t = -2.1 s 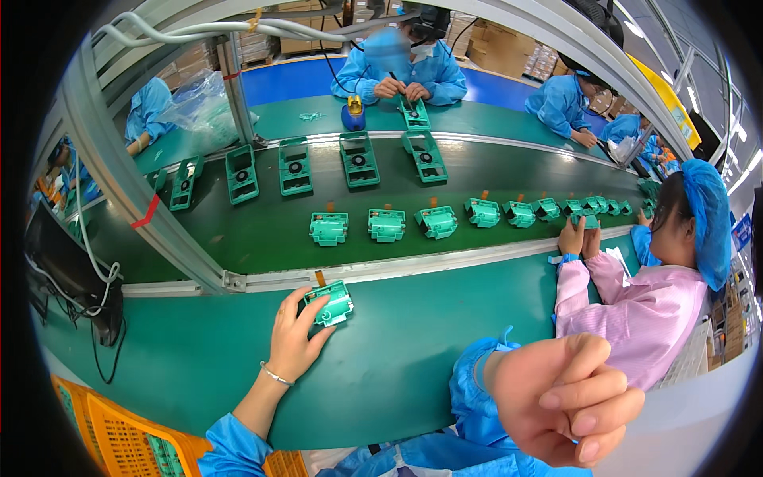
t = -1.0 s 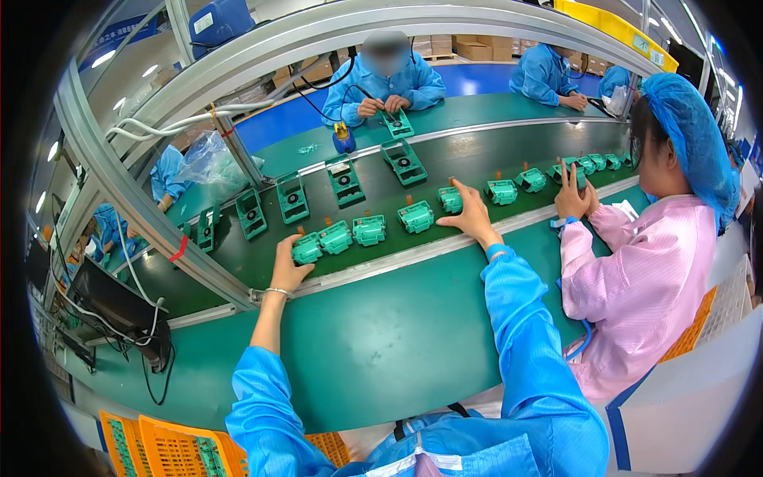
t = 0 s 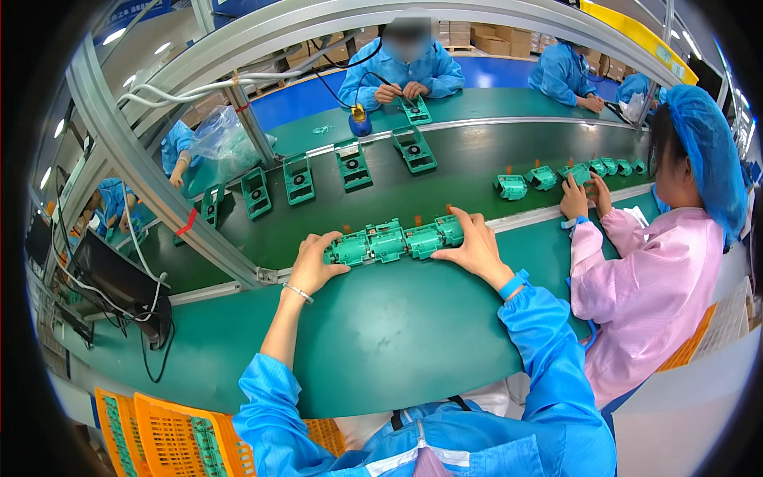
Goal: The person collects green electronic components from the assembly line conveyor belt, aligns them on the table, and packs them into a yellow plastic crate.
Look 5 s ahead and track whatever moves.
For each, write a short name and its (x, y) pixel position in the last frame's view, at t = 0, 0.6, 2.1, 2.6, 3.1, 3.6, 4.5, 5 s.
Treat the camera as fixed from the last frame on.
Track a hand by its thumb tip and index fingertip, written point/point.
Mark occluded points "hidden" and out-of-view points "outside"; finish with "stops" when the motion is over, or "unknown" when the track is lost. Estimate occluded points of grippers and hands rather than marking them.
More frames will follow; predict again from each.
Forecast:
green plastic component: (325, 253) (323, 264) (282, 283) stops
green plastic component: (352, 248) (353, 259) hidden (342, 264) (341, 274) (333, 275) (315, 276) (315, 276)
green plastic component: (386, 241) (387, 250) (381, 263) (352, 270) stops
green plastic component: (422, 240) (423, 252) (388, 265) stops
green plastic component: (449, 230) (454, 243) (449, 250) (445, 250) (446, 249) (431, 257) (427, 257) (424, 254)
left hand: (344, 270)/(340, 235) (343, 284)/(337, 247) (384, 289)/(384, 244) (348, 289)/(347, 237) (343, 300)/(348, 244) (349, 297)/(350, 240) (322, 267)/(317, 237) (289, 350)/(276, 322)
right hand: (436, 256)/(452, 209) (440, 271)/(463, 219) (436, 278)/(460, 224) (438, 276)/(458, 224) (439, 275)/(458, 224) (436, 281)/(448, 231) (435, 282)/(446, 232) (430, 285)/(440, 234)

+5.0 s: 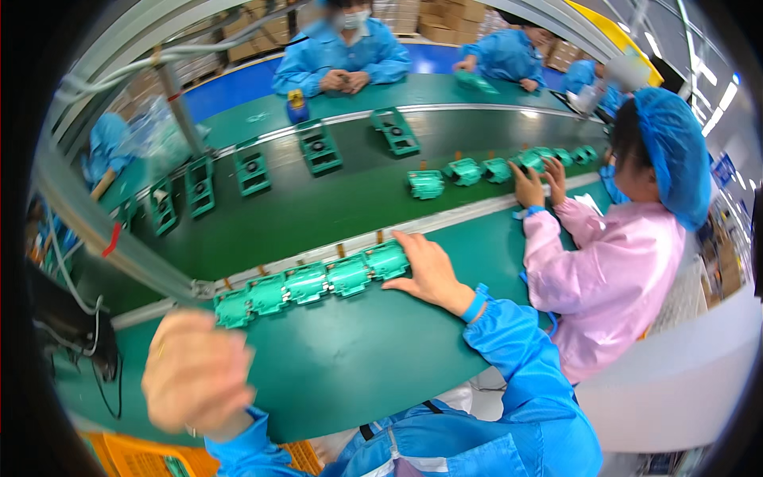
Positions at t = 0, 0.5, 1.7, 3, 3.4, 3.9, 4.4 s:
left hand: (266, 393)/(245, 364) outside outside outside outside outside outside

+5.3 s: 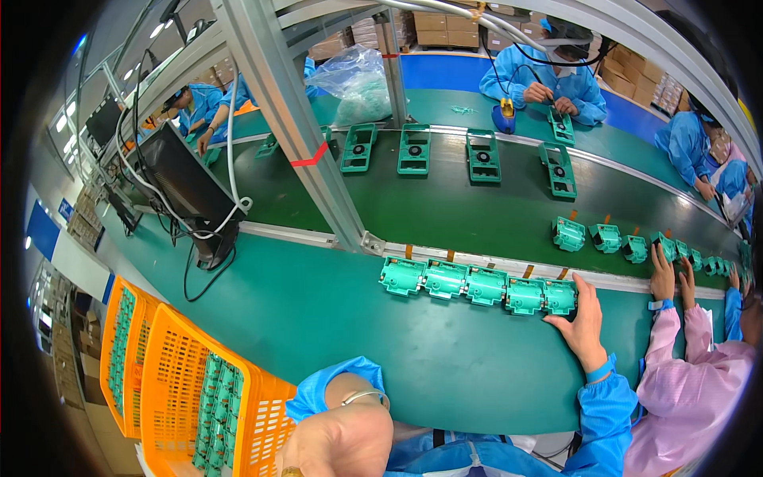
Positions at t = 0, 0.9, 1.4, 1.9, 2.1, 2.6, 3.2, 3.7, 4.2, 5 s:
green plastic component: (568, 234) (568, 234) (568, 234) (554, 227) (550, 223) (540, 219) (468, 270) hidden hidden (212, 475)
green plastic component: (604, 237) (604, 237) (604, 237) (604, 237) (584, 230) (574, 229) (526, 292) (136, 385) (207, 456) (223, 462)
green plastic component: (634, 248) (634, 248) (634, 248) (627, 244) (619, 242) (610, 240) (605, 239) (584, 257) (564, 274) (552, 270)
left hand: outside outside (559, 267)/(582, 241) (551, 249)/(568, 209) (552, 249)/(569, 207) (563, 250)/(558, 212) (487, 310)/(505, 245) (152, 394)/(130, 384) (216, 462)/(200, 459) (233, 470)/(212, 462)
right hand: (547, 320)/(575, 274) (539, 318)/(569, 272) (583, 273)/(608, 252) (604, 238)/(629, 227) (592, 240)/(617, 223) (582, 251)/(610, 224) (585, 249)/(608, 230) (584, 259)/(602, 244) (566, 267)/(597, 249) (567, 269)/(591, 253)

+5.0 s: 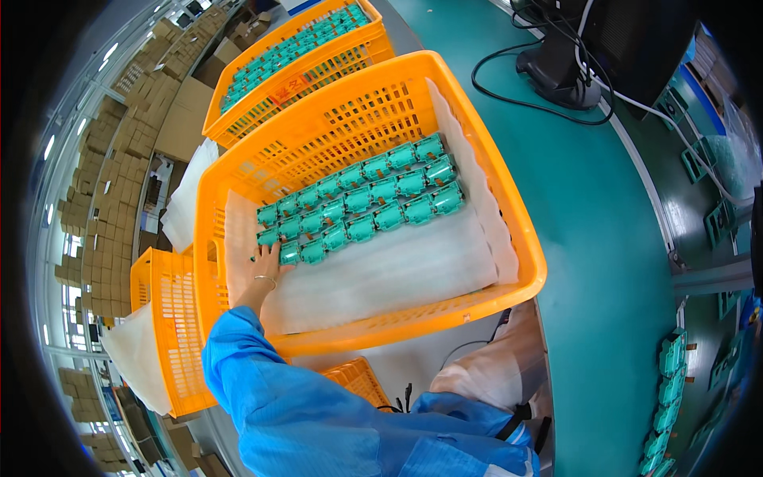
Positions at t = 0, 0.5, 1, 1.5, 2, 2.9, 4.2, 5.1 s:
green plastic component: (672, 355) (672, 355) (672, 355) (672, 355) (672, 355) (675, 322) (419, 230) hidden
green plastic component: (670, 389) (670, 389) (670, 389) (670, 389) (670, 389) (675, 360) (446, 224) hidden
green plastic component: (664, 467) (663, 471) outside outside (651, 474) stops
left hand: (292, 269)/(278, 242) (290, 276)/(284, 243) (316, 266)/(315, 231) (303, 212)/(300, 185) (584, 326)/(630, 312) (645, 357)/(691, 335) (453, 244)/(437, 213) (519, 163)/(525, 144)
right hand: (660, 468)/outside (658, 469)/(664, 476) outside (652, 472)/outside (637, 468)/(652, 473) (634, 471)/(651, 470) outside outside/(644, 475)

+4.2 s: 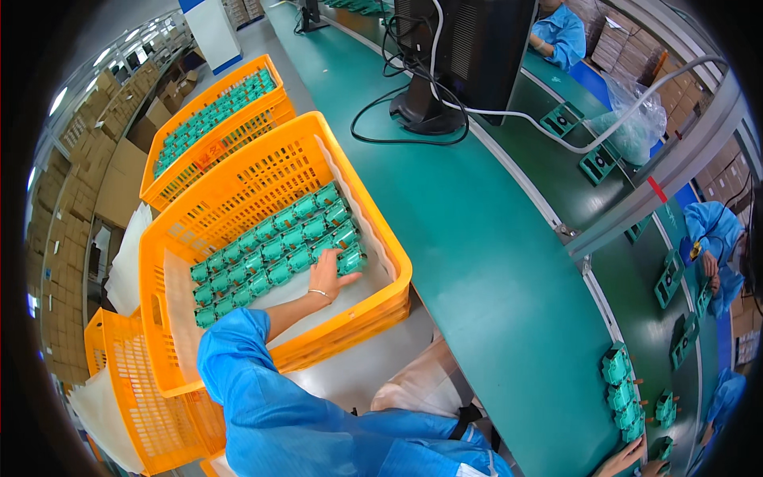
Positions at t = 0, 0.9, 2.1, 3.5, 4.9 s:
green plastic component: (615, 365) (615, 365) (541, 268) hidden hidden
green plastic component: (621, 394) (621, 394) (569, 301) (306, 282) hidden
green plastic component: (628, 414) (628, 414) (628, 414) (628, 414) (621, 387)
green plastic component: (633, 430) (633, 430) (633, 430) (633, 430) (624, 417)
left hand: (359, 277)/(341, 252) (380, 191)/(381, 174) (518, 313)/(559, 263) (315, 299)/(300, 270) (596, 416)/(631, 403)
right hand: (639, 438)/(643, 437) (630, 436)/(633, 431) (624, 439)/(628, 431) (634, 442)/(638, 439) (616, 436)/(623, 426)

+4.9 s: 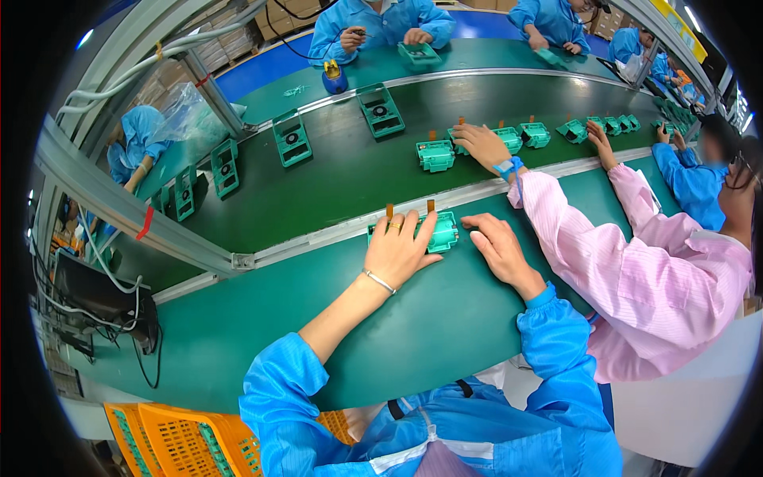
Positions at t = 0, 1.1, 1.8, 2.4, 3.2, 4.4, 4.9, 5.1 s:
green plastic component: (391, 235) outside outside outside hidden hidden hidden hidden
green plastic component: (439, 231) outside outside outside hidden hidden hidden hidden
left hand: (434, 259)/(431, 212) outside outside outside outside (231, 383)/(221, 374) (179, 414)/(167, 402) (262, 346)/(252, 340)
right hand: (472, 236)/(465, 222) (497, 214)/(491, 203) (494, 208)/(498, 198) (505, 205)/(508, 190) (506, 206)/(505, 196) (453, 222)/(455, 211) (448, 231)/(450, 215) (454, 230)/(458, 213)

